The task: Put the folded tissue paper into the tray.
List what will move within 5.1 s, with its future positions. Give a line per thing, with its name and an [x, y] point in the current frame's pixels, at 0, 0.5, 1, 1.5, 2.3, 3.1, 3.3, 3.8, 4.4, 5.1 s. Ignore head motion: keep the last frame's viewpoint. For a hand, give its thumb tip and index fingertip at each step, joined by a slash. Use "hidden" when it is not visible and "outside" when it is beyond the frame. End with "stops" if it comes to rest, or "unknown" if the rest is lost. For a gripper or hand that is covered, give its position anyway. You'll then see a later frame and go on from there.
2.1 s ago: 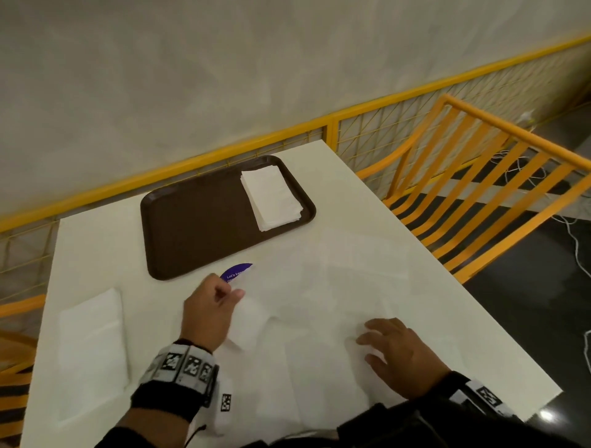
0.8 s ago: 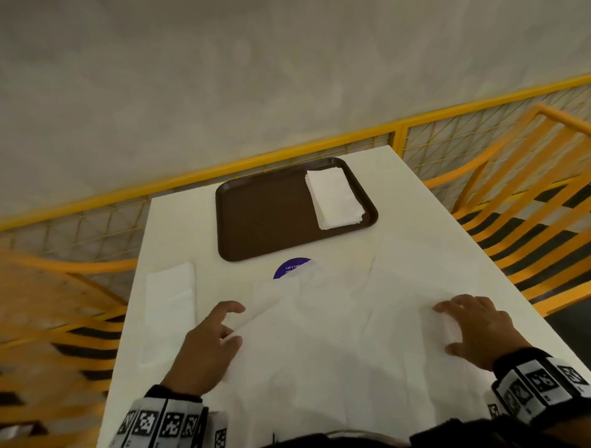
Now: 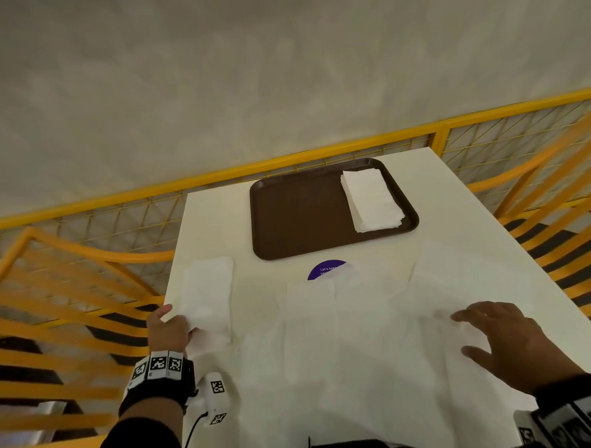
white tissue paper: [328, 331] [328, 331] [328, 331] [331, 313] [343, 319] [382, 327] [338, 316] [210, 303] stops
white tissue paper: hidden hidden hidden hidden hidden hidden hidden hidden [461, 370] [475, 359]
left hand: [183, 323]/[170, 308] [258, 316]/[245, 309] [302, 317]/[286, 303] [293, 289]/[304, 287] [310, 308]/[293, 266] [348, 308]/[340, 298] [304, 302]/[303, 308] [183, 305]/[188, 296] [199, 311]/[189, 299] [364, 364]/[351, 324]
right hand: [457, 355]/[446, 320] [413, 353]/[401, 322] [416, 363]/[403, 331] [365, 319]/[381, 278] [397, 291]/[385, 279] [383, 293]/[361, 266] [373, 296]/[377, 305] [483, 327]/[480, 330] [496, 376]/[491, 320] [486, 300]/[484, 300]

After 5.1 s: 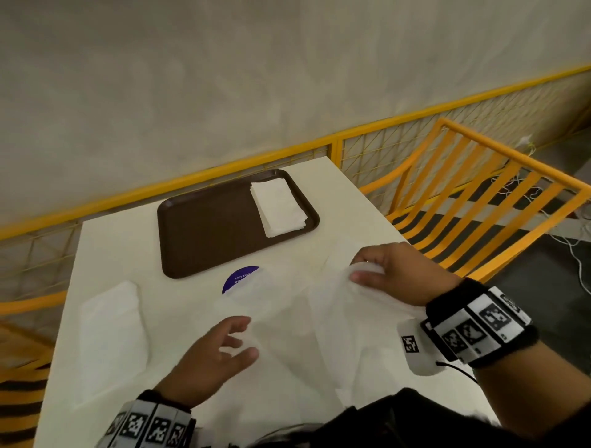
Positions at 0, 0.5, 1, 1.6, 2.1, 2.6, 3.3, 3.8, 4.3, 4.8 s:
white tissue paper: [349, 323] [324, 313] [305, 334] [246, 343] [101, 330] stops
white tissue paper: [357, 266] [357, 266] [357, 266] [357, 266] [357, 266] [357, 266] [365, 287] [336, 276] [277, 304] [262, 303]
left hand: [263, 352]/[254, 320] [265, 303]/[289, 308] [254, 326]/[264, 311] [246, 313]/[241, 329] [74, 334]/[76, 339] [88, 336]/[65, 352] [260, 386]/[259, 376] [259, 340]/[244, 309] [229, 309]/[228, 287] [197, 332]/[193, 310]
right hand: [350, 273]/[351, 273] [337, 255]/[329, 244] [349, 269]/[335, 277] [274, 301]/[263, 299] [306, 316]/[298, 315] [328, 310]/[325, 302] [391, 284]/[414, 273] [330, 279]/[334, 273] [309, 270]/[297, 240] [318, 279]/[307, 277]

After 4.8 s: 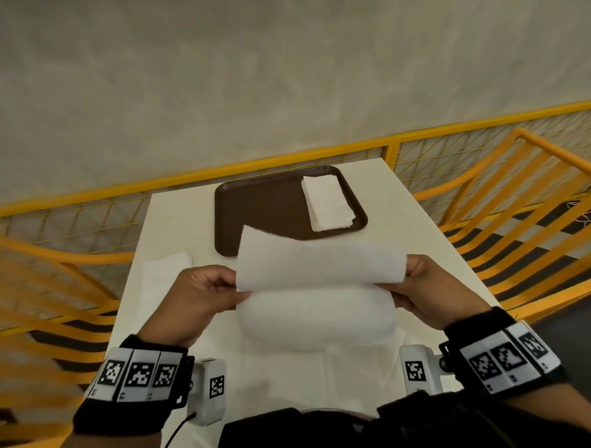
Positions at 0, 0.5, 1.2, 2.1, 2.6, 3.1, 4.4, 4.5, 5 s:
white tissue paper: [319, 288] [315, 306] [177, 294] [165, 297] [165, 297] [165, 297] [165, 297] [165, 297] hidden
white tissue paper: hidden hidden hidden [316, 330] [334, 327] [337, 289] [304, 305] [289, 295] [167, 288]
left hand: [254, 304]/[250, 285] [247, 289]/[252, 279] [166, 277]/[169, 285] [230, 322]/[226, 316] [272, 385]/[279, 371] [291, 312]/[286, 283] [273, 316]/[263, 272] [290, 333]/[284, 285] [154, 279]/[147, 288]
right hand: [370, 276]/[359, 273] [353, 280]/[355, 279] [327, 309]/[314, 293] [359, 343]/[370, 325] [374, 302]/[380, 301] [373, 238]/[370, 230] [342, 289]/[333, 292] [331, 300]/[316, 303] [330, 308]/[318, 310]

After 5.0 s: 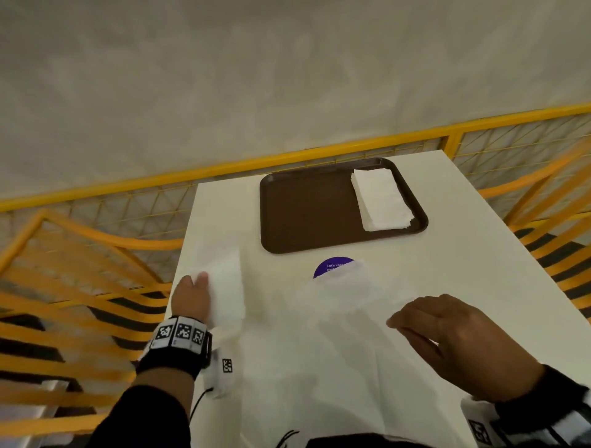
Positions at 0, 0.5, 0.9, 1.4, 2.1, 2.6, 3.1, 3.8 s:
white tissue paper: hidden [347, 318] [347, 322] [338, 317] [378, 281] [380, 320] [314, 317] [215, 288]
left hand: [204, 274]/[197, 282] [208, 278]/[181, 283] [325, 341]/[318, 332] [321, 390]/[316, 364] [328, 285]/[323, 264] [291, 303]/[308, 297] [290, 288]/[288, 304] [188, 296]/[188, 297]
right hand: [404, 331]/[388, 330] [400, 329]/[388, 319] [382, 289]/[392, 280] [366, 281]/[379, 285] [423, 259]/[419, 251] [419, 278]/[428, 279] [371, 300]/[360, 282] [391, 299]/[395, 282]

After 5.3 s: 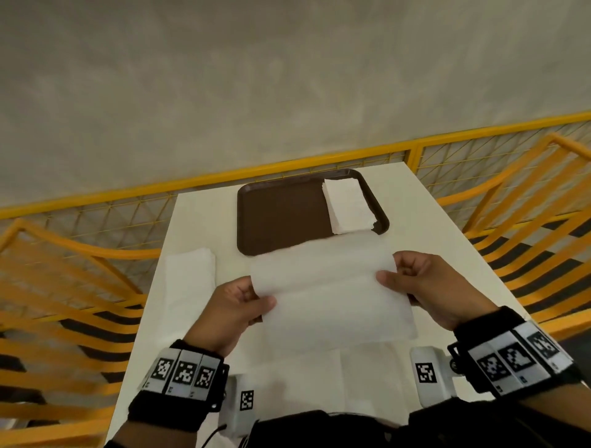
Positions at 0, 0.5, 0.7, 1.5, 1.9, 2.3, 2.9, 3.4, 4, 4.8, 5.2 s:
white tissue paper: [331, 291] [320, 313] [316, 306] [185, 270] [191, 279] [191, 279] [191, 279] [191, 279] [191, 279] hidden hidden
white tissue paper: hidden hidden hidden hidden [330, 359] [331, 354] [325, 292] [302, 320] [305, 306] [190, 278] [186, 280]
left hand: [277, 302]/[280, 283] [247, 308]/[259, 304] [262, 306]/[272, 284] [182, 276]/[167, 289] [197, 288]/[162, 282] [285, 381]/[275, 350] [304, 282]/[311, 276] [286, 275]/[307, 291] [241, 251]/[246, 260] [179, 271]/[177, 277] [185, 280]/[166, 274]
right hand: [375, 274]/[376, 274] [387, 266]/[376, 284] [357, 290]/[359, 290] [368, 323]/[360, 319] [359, 376]/[361, 329] [372, 336]/[379, 332] [345, 284]/[339, 250] [322, 296]/[312, 257] [310, 280]/[328, 282] [321, 328]/[316, 327] [334, 338]/[334, 326]

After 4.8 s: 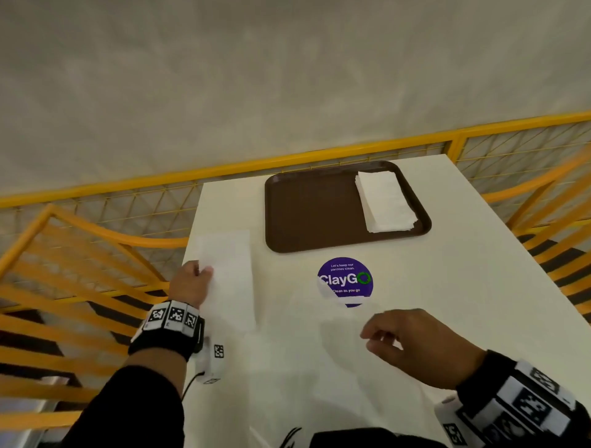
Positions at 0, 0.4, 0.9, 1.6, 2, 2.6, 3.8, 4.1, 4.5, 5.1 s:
white tissue paper: hidden [344, 358] [344, 358] [384, 330] [383, 324] [380, 369] [221, 284] stops
white tissue paper: hidden hidden hidden hidden hidden hidden [312, 344] [312, 344] [312, 344] [332, 316]
left hand: [209, 268]/[205, 273] [213, 275]/[193, 268] [323, 367]/[311, 335] [331, 300]/[326, 270] [297, 292]/[305, 263] [341, 341]/[331, 283] [192, 284]/[193, 277] [212, 285]/[192, 273] [309, 336]/[301, 308] [308, 290]/[304, 285]
right hand: [366, 343]/[360, 340] [377, 351]/[375, 337] [387, 370]/[391, 359] [424, 328]/[405, 277] [439, 293]/[418, 281] [391, 324]/[380, 324] [382, 345]/[373, 342] [384, 352]/[375, 344] [377, 380]/[369, 359] [390, 370]/[390, 308]

